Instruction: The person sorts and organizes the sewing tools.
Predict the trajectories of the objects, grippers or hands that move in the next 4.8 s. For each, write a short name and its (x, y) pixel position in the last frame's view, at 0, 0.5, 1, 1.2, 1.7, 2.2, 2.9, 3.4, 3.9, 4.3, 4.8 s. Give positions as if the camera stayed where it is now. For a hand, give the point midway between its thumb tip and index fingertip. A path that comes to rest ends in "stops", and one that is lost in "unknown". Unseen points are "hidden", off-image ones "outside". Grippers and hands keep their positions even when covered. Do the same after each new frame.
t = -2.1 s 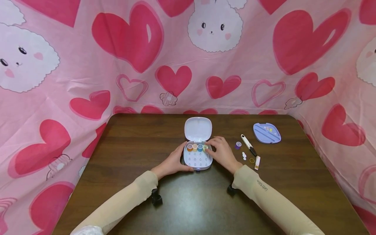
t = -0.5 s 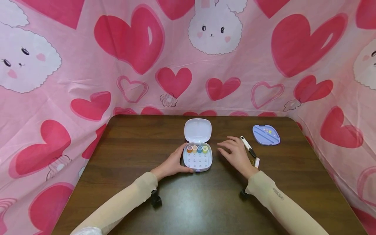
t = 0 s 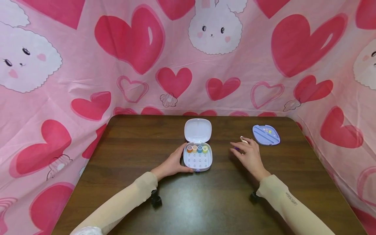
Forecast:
purple thread spool: (237, 149) (237, 149) (237, 149) (238, 147) (237, 147) (236, 147) (233, 147) (229, 147) (223, 147) (216, 148) (206, 150)
right hand: (232, 148) (242, 147) (241, 148) (240, 148) (239, 147) (238, 147) (235, 148) (231, 148) (224, 149) (217, 149) (207, 151)

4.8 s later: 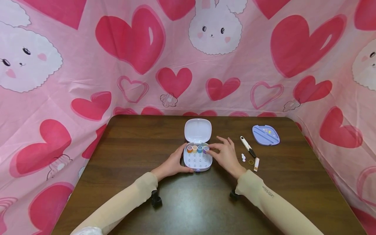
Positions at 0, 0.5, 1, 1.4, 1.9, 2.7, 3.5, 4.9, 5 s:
purple thread spool: (206, 149) (199, 152) (194, 154) (191, 153) stops
right hand: (207, 151) (199, 153) (194, 155) (191, 156) (190, 156) (189, 155) (193, 154) (209, 152) (210, 152)

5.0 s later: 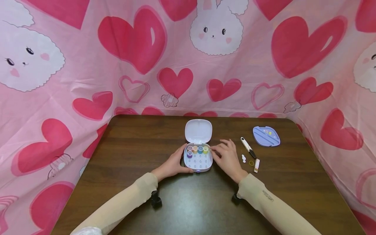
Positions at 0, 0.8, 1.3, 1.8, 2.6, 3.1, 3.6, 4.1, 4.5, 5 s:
right hand: (211, 152) (226, 153) (236, 153) (247, 153) (264, 150) (271, 145) (275, 140) stops

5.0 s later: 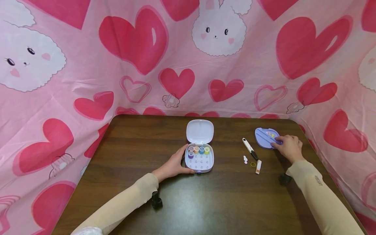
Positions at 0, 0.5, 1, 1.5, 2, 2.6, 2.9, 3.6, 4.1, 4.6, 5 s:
lavender plastic insert tray: (269, 138) (268, 139) (265, 139) (259, 140) (254, 141) (246, 146) (242, 148) (231, 152) (222, 154) (211, 157) (205, 158)
right hand: (276, 142) (275, 144) (272, 144) (266, 144) (261, 146) (253, 151) (249, 153) (238, 157) (229, 159) (218, 162) (211, 163)

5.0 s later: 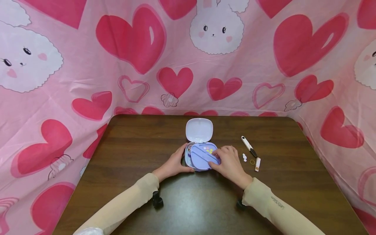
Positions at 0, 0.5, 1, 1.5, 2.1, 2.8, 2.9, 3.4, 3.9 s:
right hand: (211, 161) (205, 161) (204, 160) (204, 159) (204, 160) (204, 161) (204, 161) (209, 159) (224, 158)

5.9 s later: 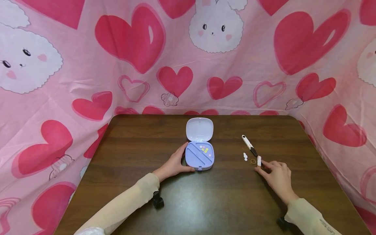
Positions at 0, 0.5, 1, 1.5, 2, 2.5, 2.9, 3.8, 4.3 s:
small white needle tube: (259, 161) (260, 158) (262, 157) (260, 155) (254, 154) (247, 153) (240, 152) (226, 152) (218, 152)
right hand: (260, 167) (267, 165) (270, 165) (267, 163) (262, 161) (254, 160) (248, 159) (233, 158) (225, 158)

